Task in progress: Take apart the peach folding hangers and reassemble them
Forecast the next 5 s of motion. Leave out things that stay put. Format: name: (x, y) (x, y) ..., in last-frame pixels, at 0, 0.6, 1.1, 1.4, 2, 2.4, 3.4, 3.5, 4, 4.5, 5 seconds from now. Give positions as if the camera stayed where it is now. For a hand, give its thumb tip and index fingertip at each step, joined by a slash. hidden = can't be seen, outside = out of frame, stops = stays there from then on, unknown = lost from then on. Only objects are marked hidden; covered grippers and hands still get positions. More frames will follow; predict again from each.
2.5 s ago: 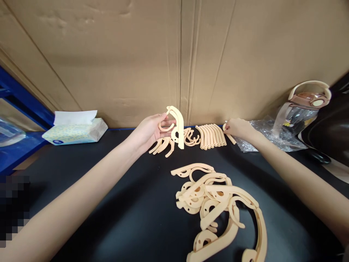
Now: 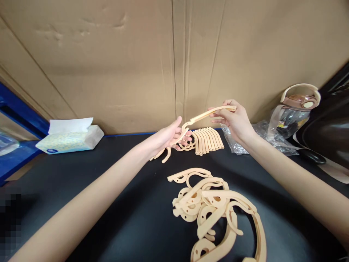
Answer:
peach folding hanger: (196, 119) (186, 130) hidden hidden hidden hidden hidden hidden hidden hidden hidden
peach folding hanger: (242, 204) (242, 204) (242, 204) (242, 204) (242, 204) (242, 204) (246, 171) (246, 175) (256, 131) (173, 130) (178, 148)
curved peach hanger arm: hidden hidden (219, 117) (219, 136) (220, 139) (219, 140) hidden hidden hidden hidden hidden
short peach hanger tip: hidden hidden (161, 138) (157, 144) hidden hidden hidden hidden hidden hidden hidden
left hand: (184, 120)/(189, 137) (185, 129)/(186, 138) (165, 129)/(167, 138) (163, 142)/(158, 131) (167, 152)/(161, 142) (183, 156)/(180, 140) (195, 139)/(199, 150) (188, 133)/(190, 149) (160, 127)/(157, 135) (179, 138)/(178, 139) (184, 159)/(191, 148)
right hand: (216, 110)/(225, 107) (195, 134)/(197, 138) (219, 114)/(218, 114) (222, 131)/(219, 132) (222, 136)/(216, 137) (219, 137)/(214, 135) (210, 141)/(209, 139) (205, 139)/(207, 139) (206, 110)/(205, 112) (202, 129)/(209, 122) (197, 140)/(195, 145)

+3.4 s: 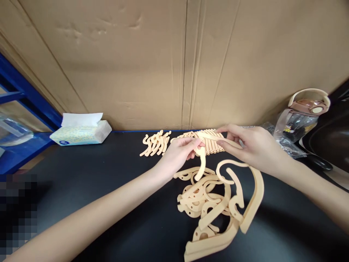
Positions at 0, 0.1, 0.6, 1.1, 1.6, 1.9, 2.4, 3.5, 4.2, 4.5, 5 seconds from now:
peach folding hanger: (251, 171) (251, 175) (262, 133) (179, 128) (183, 146) (189, 155) (194, 139) (235, 147) (236, 140) (209, 129) (190, 122)
left hand: (202, 137)/(205, 148) (196, 132)/(197, 147) (168, 125)/(163, 132) (185, 136)/(185, 137) (190, 156)/(198, 146) (195, 132)/(196, 142) (185, 118)/(192, 123) (201, 136)/(200, 140) (180, 152)/(180, 151) (178, 134)/(180, 132) (186, 134)/(189, 134)
right hand: (217, 140)/(216, 138) (212, 137)/(213, 139) (213, 110)/(212, 112) (209, 128)/(216, 121) (202, 139)/(200, 144) (210, 127)/(207, 131) (193, 123)/(195, 127) (204, 122)/(207, 133) (217, 113)/(212, 109) (219, 111)/(220, 108) (210, 113)/(207, 110)

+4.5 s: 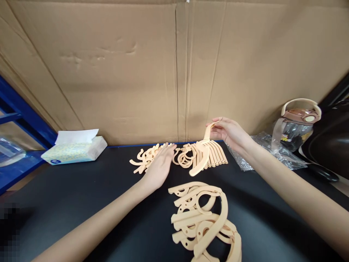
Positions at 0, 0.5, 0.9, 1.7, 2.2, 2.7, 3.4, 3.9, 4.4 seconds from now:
peach folding hanger: (206, 142) (185, 137) (181, 150) hidden hidden hidden hidden hidden hidden
peach folding hanger: (217, 199) (217, 199) (217, 199) (217, 199) (217, 199) (217, 199) (214, 191) (225, 165) (255, 193)
left hand: (173, 149)/(176, 146) (181, 150)/(184, 149) (182, 150)/(183, 160) (157, 162)/(149, 149) (180, 162)/(176, 148) (196, 168)/(190, 166) (191, 181)/(181, 178) (185, 147)/(189, 159) unknown
right hand: (214, 124)/(215, 121) (205, 127)/(201, 124) (195, 153)/(190, 157) (218, 154)/(211, 154) (222, 151)/(215, 148) (222, 155)/(218, 154) (203, 180)/(204, 185) (212, 147)/(211, 149) (210, 155)/(200, 157)

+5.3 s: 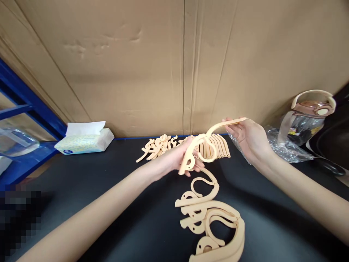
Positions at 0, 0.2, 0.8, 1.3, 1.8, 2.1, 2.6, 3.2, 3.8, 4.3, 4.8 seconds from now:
peach folding hanger: (206, 137) (192, 135) (192, 151) (184, 157) (188, 154) (190, 143) (195, 131) (233, 153) (198, 127) (201, 148) (190, 152)
curved peach hanger arm: hidden hidden (229, 166) (219, 138) hidden hidden hidden hidden hidden hidden hidden
left hand: (191, 139)/(197, 157) (195, 147)/(195, 149) (196, 169)/(208, 163) (196, 158)/(194, 159) (192, 141)/(187, 151) (184, 135)/(186, 142) (185, 129)/(184, 143) (190, 137)/(188, 146) (190, 137)/(192, 144) (198, 152)/(199, 146) (194, 135)/(197, 150)
right hand: (235, 120)/(241, 120) (221, 132)/(228, 124) (207, 148)/(207, 150) (212, 130)/(211, 140) (202, 131)/(205, 140) (194, 138)/(195, 140) (201, 130)/(197, 130) (209, 132)/(208, 140) (211, 127)/(215, 122) (201, 137)/(199, 136) (203, 143)/(197, 145)

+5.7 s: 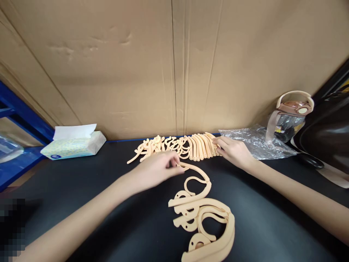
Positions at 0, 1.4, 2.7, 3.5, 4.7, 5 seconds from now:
peach folding hanger: (200, 184) hidden (179, 139) (178, 154) (223, 165) (224, 152)
left hand: (181, 166)/(176, 164) (179, 139)/(176, 148) (185, 149)/(185, 144) (184, 139)/(177, 151) (187, 144)/(185, 155) (180, 137)/(177, 142)

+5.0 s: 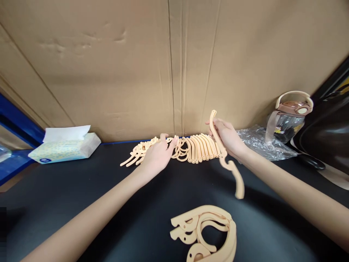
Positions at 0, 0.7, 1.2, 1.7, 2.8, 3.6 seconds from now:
peach folding hanger: (224, 154) (188, 148) (185, 147) hidden hidden hidden
peach folding hanger: (227, 241) (227, 241) (227, 241) (227, 241) (216, 177) (236, 157)
left hand: (178, 139)/(175, 143) (185, 144)/(188, 149) (185, 143)/(187, 155) (166, 134)/(166, 142) (196, 161)/(190, 168) (178, 140)/(176, 148)
right hand: (210, 116)/(208, 123) (191, 149)/(191, 144) (198, 147)/(194, 147) (217, 116)/(215, 122) (195, 158)/(193, 158) (196, 133)/(202, 145)

